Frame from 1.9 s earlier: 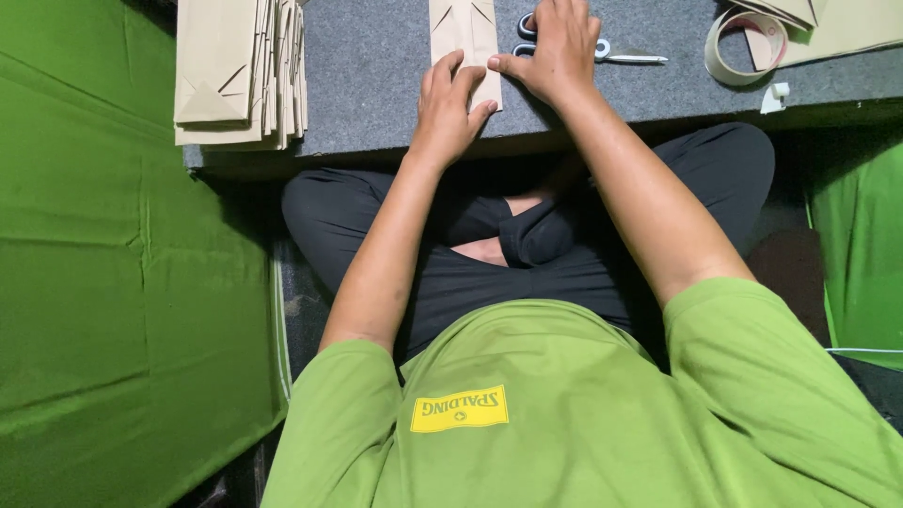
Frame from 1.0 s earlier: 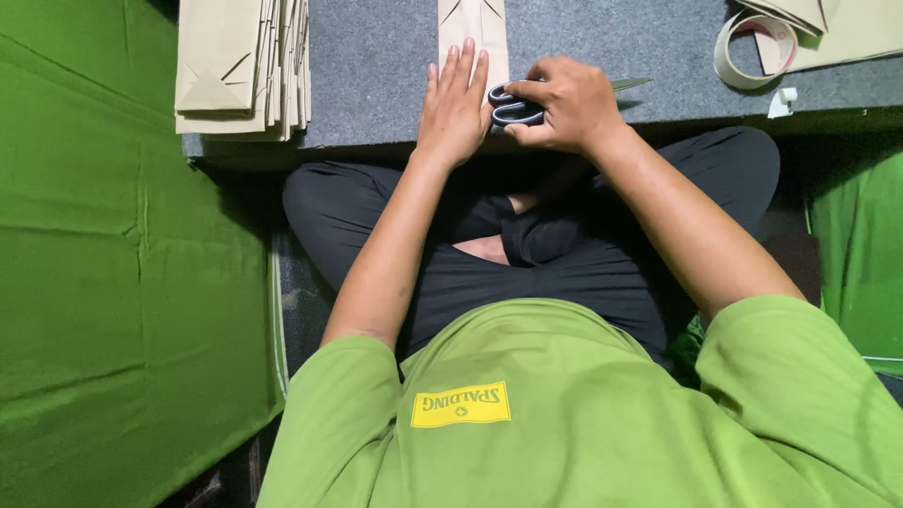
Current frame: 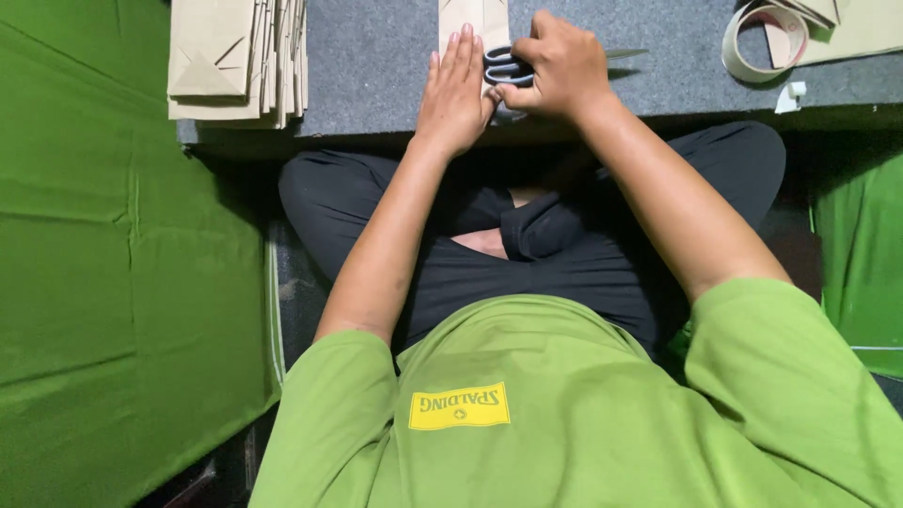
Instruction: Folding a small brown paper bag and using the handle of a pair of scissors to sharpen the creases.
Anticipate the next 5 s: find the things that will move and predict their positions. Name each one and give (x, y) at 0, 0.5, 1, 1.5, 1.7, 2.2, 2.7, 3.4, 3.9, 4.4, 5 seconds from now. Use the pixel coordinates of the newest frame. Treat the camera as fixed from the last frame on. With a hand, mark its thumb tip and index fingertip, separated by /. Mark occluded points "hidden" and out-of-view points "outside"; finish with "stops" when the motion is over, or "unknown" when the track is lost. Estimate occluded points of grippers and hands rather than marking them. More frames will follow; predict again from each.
small folded brown paper bag: (474, 48) (477, 39) (478, 50) (477, 48) (477, 48) (454, 61) (448, 82) (465, 70) (464, 59) stops
scissors with black and white handles: (559, 61) (585, 21) (561, 31) (557, 17) (554, 17) (593, 45) (624, 39) (590, 45) (588, 47) (588, 59) (587, 56)
left hand: (497, 87)/(474, 37) (497, 93)/(479, 41) (498, 82)/(489, 52) (497, 85)/(486, 45) (496, 85)/(487, 45) (494, 79)/(463, 69) (490, 112)/(501, 80) (506, 106)/(516, 36) (507, 99)/(514, 27) stops
right hand: (490, 85)/(518, 48) (526, 3)/outside (496, 50)/(520, 8) (494, 31)/outside (490, 26)/outside (536, 22)/(565, 10) (589, 29)/(605, 15) (562, 45)/(569, 34) (564, 45)/(569, 31) (564, 59)/(569, 51) (561, 54)/(566, 44)

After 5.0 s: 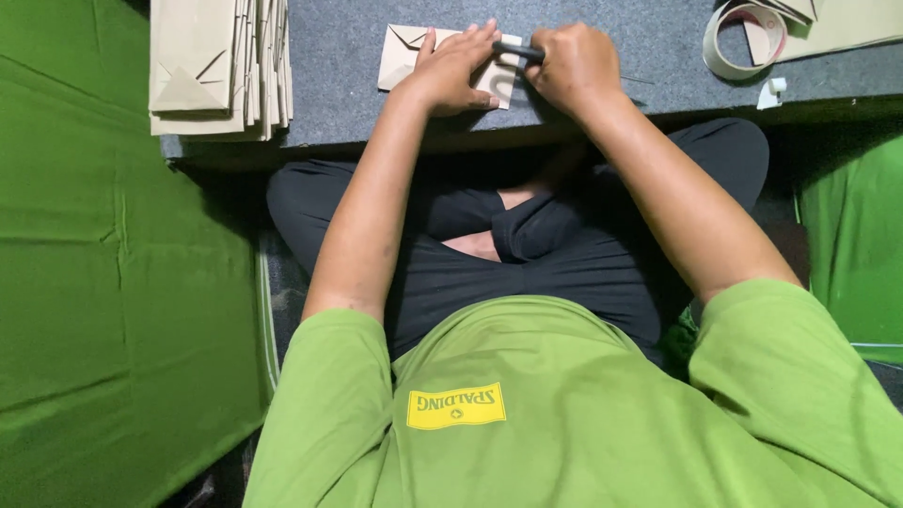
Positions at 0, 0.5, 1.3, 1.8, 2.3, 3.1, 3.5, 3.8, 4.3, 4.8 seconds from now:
small folded brown paper bag: (449, 66) (449, 72) (450, 69) (448, 67) (449, 68) (445, 67) (457, 97) (456, 103) (469, 93) (467, 95)
scissors with black and white handles: (567, 62) (572, 67) (563, 82) (558, 112) (554, 98) (550, 121) (611, 41) (584, 58) (548, 49) (540, 54)
left hand: (494, 107)/(497, 33) (465, 95)/(496, 41) (461, 100)/(497, 39) (458, 101)/(496, 37) (457, 98)/(497, 37) (451, 96)/(492, 36) (489, 66)/(429, 53) (479, 70)/(477, 40) (474, 49)/(470, 46) (460, 57)/(467, 51)
right hand: (542, 61)/(546, 52) (548, 62)/(545, 55) (537, 79)/(538, 74) (528, 112)/(534, 106) (531, 98)/(535, 96) (526, 125)/(527, 115) (573, 25)/(587, 7) (558, 57)/(558, 46) (518, 49)/(514, 30) (517, 51)/(505, 34)

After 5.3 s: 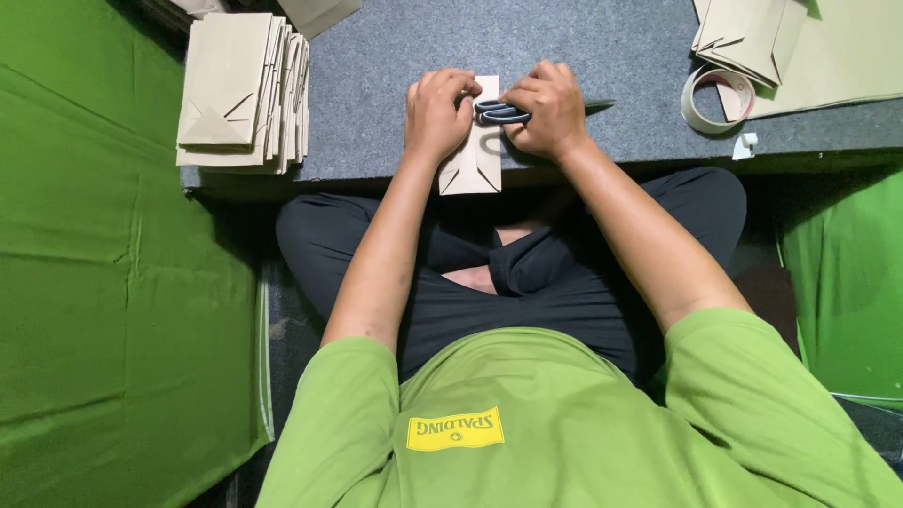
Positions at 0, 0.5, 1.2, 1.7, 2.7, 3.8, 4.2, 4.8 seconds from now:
scissors with black and white handles: (540, 109) (533, 89) (544, 93) (542, 91) (545, 96) (542, 99) (541, 90) (539, 90)
right hand: (509, 105)/(502, 98) (517, 90)/(495, 74) (513, 90)/(497, 87) (514, 91)/(497, 76) (520, 102)/(506, 78) (518, 110)/(501, 92) (517, 104)/(500, 81) (521, 105)/(499, 81)

